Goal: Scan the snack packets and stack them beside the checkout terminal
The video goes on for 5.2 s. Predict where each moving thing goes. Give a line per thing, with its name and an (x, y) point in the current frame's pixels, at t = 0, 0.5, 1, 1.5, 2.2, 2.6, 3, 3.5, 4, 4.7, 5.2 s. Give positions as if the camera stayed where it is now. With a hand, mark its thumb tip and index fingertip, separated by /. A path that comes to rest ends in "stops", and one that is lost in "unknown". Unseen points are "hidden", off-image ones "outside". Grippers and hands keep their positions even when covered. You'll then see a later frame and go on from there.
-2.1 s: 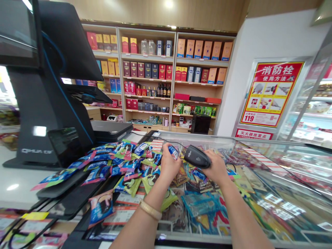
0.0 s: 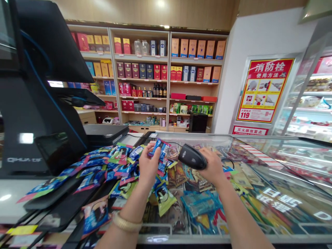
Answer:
black handheld barcode scanner: (192, 157) (189, 159) (201, 150) (214, 146) (220, 145) (215, 145) (194, 157) (189, 161) (205, 150) (224, 152) (218, 155)
blue snack packet with pink ends: (155, 148) (159, 149) (150, 163) hidden hidden hidden hidden hidden hidden hidden hidden
blue snack packet with pink ends: hidden hidden hidden hidden hidden (182, 153) (160, 155) (160, 155) (155, 163) hidden hidden
left hand: (160, 147)/(156, 146) (163, 150)/(160, 148) (151, 163)/(151, 158) (178, 170)/(183, 164) (200, 167)/(200, 160) (180, 152)/(182, 155) (164, 156)/(162, 154) (165, 156)/(162, 151) (155, 162)/(155, 154) (218, 180)/(218, 166) (190, 164)/(192, 157)
right hand: (198, 164)/(196, 159) (195, 166)/(192, 162) (204, 158)/(203, 153) (213, 152)/(217, 149) (218, 150)/(223, 149) (214, 151)/(217, 150) (197, 163)/(195, 160) (193, 166)/(191, 163) (205, 157)/(207, 152) (228, 159)/(228, 154) (221, 161)/(221, 157)

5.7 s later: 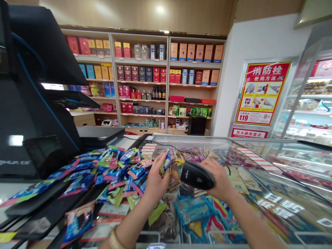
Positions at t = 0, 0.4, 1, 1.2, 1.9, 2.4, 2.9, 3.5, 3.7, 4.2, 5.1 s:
black handheld barcode scanner: (197, 176) (196, 176) (223, 156) (226, 154) (223, 154) (223, 154) (225, 154) (214, 162) (208, 165) (198, 176) (210, 165)
small blue snack packet: (167, 161) (168, 163) (159, 166) hidden hidden hidden hidden hidden hidden hidden hidden
blue snack packet with pink ends: hidden hidden hidden hidden hidden (221, 179) (211, 175) (176, 166) (176, 166) (173, 166) hidden
left hand: (167, 169)/(169, 152) (169, 169)/(171, 154) (157, 164)/(159, 154) (192, 181)/(196, 167) (221, 187)/(221, 176) (226, 187)/(220, 172) (216, 182)/(213, 170) (178, 163)/(172, 159) (177, 166)/(171, 156) (175, 171)/(175, 160) (143, 164)/(146, 157)
right hand: (200, 179)/(196, 174) (198, 180)/(196, 173) (222, 162)/(225, 158) (226, 160)/(228, 155) (225, 160)/(227, 158) (224, 161)/(226, 159) (227, 161)/(228, 158) (213, 168)/(214, 162) (207, 172)/(208, 164) (203, 180)/(198, 175) (209, 170)/(209, 163)

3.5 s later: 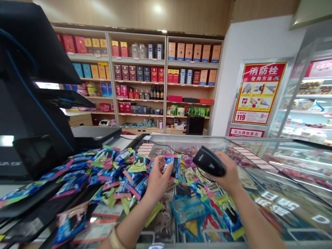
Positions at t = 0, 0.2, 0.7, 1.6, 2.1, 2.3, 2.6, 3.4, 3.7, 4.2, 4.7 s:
black handheld barcode scanner: (209, 162) (204, 165) (193, 176) (205, 164) (212, 158) (209, 158) (210, 158) (204, 168) (199, 171) (204, 166) (208, 161)
blue snack packet with pink ends: (202, 192) (202, 192) (202, 192) (202, 192) (202, 192) (202, 193) (203, 194) (173, 168) (173, 168) (172, 166) hidden
left hand: (174, 163)/(168, 159) (173, 166)/(166, 156) (171, 171)/(171, 160) (138, 165)/(141, 157) (180, 189)/(186, 174) (198, 205)/(204, 182) (198, 205)/(206, 193) (168, 157)/(169, 166) (168, 156)/(168, 166) (168, 155)/(172, 161) (151, 167)/(153, 163)
right hand: (208, 167)/(209, 161) (202, 171)/(204, 164) (198, 179)/(194, 175) (204, 170)/(204, 163) (212, 164)/(213, 159) (210, 164)/(211, 159) (211, 165)/(211, 159) (206, 173)/(204, 169) (206, 176)/(200, 173) (206, 171)/(204, 165) (207, 167)/(208, 162)

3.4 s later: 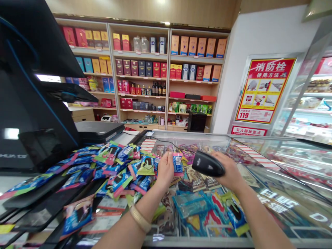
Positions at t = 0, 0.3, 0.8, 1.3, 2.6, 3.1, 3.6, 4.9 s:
black handheld barcode scanner: (208, 165) (203, 167) (208, 163) (212, 158) (217, 156) (181, 155) (171, 172) (169, 176)
blue snack packet with green ends: (234, 212) (234, 212) (234, 212) (234, 212) (169, 158) (139, 148) (145, 151) hidden
left hand: (172, 153)/(173, 162) (171, 152)/(172, 162) (172, 151)/(176, 157) (155, 163)/(156, 158) (167, 160)/(171, 154) (134, 149)/(142, 149) (141, 152)/(146, 147) (115, 220)/(118, 190)
right hand: (210, 169)/(208, 166) (209, 172)/(204, 169) (210, 168)/(208, 162) (211, 164)/(212, 159) (219, 163)/(218, 156) (182, 162)/(181, 158) (173, 177)/(172, 170) (169, 182)/(168, 171)

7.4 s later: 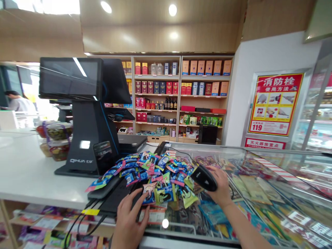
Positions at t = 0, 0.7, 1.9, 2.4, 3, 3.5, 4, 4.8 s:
black handheld barcode scanner: (204, 178) (220, 172) (224, 180) (224, 179) (248, 171) (242, 171) (240, 172) (229, 177)
blue snack packet with yellow-green ends: hidden hidden (198, 165) (198, 165) (226, 192) (230, 192) stops
left hand: (143, 208)/(147, 194) (157, 201)/(166, 185) (200, 173)/(197, 163) (199, 174)/(196, 163) (223, 211)/(225, 202) (190, 199)/(195, 190) (198, 193)/(199, 196) (196, 171)/(193, 162)
right hand: (205, 181)/(204, 171) (220, 176)/(221, 169) (223, 185)/(221, 182) (223, 183)/(222, 179) (246, 175)/(249, 172) (238, 175)/(243, 173) (235, 175)/(241, 173) (227, 182)/(229, 177)

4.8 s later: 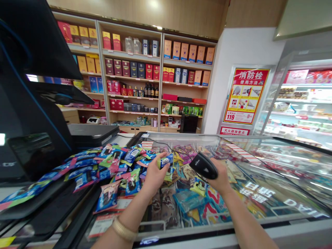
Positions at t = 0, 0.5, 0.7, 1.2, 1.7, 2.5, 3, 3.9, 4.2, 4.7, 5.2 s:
black handheld barcode scanner: (203, 166) (194, 174) (193, 175) (215, 159) (215, 158) (213, 160) (196, 171) (211, 159) stops
blue snack packet with yellow-green ends: (165, 161) (170, 163) (170, 164) (188, 177) (195, 180) (195, 180) (195, 180) (195, 180) hidden hidden hidden
blue snack packet with yellow-green ends: hidden hidden hidden hidden hidden (173, 164) (167, 156) (180, 166) (197, 181) (190, 186) (190, 186)
left hand: (170, 164)/(168, 154) (169, 169)/(173, 156) (169, 169)/(173, 156) (184, 186)/(193, 171) (191, 192)/(197, 174) (170, 164)/(173, 161) (160, 154)/(164, 149) (182, 169)/(184, 160) (196, 189)/(199, 178) (157, 176)/(157, 168) (159, 165)/(159, 163)
right hand: (201, 171)/(203, 166) (196, 179)/(194, 174) (194, 180)/(193, 175) (213, 164)/(215, 159) (214, 163)/(216, 159) (209, 164)/(212, 159) (198, 174)/(200, 175) (209, 163)/(210, 157) (208, 164)/(209, 159) stops

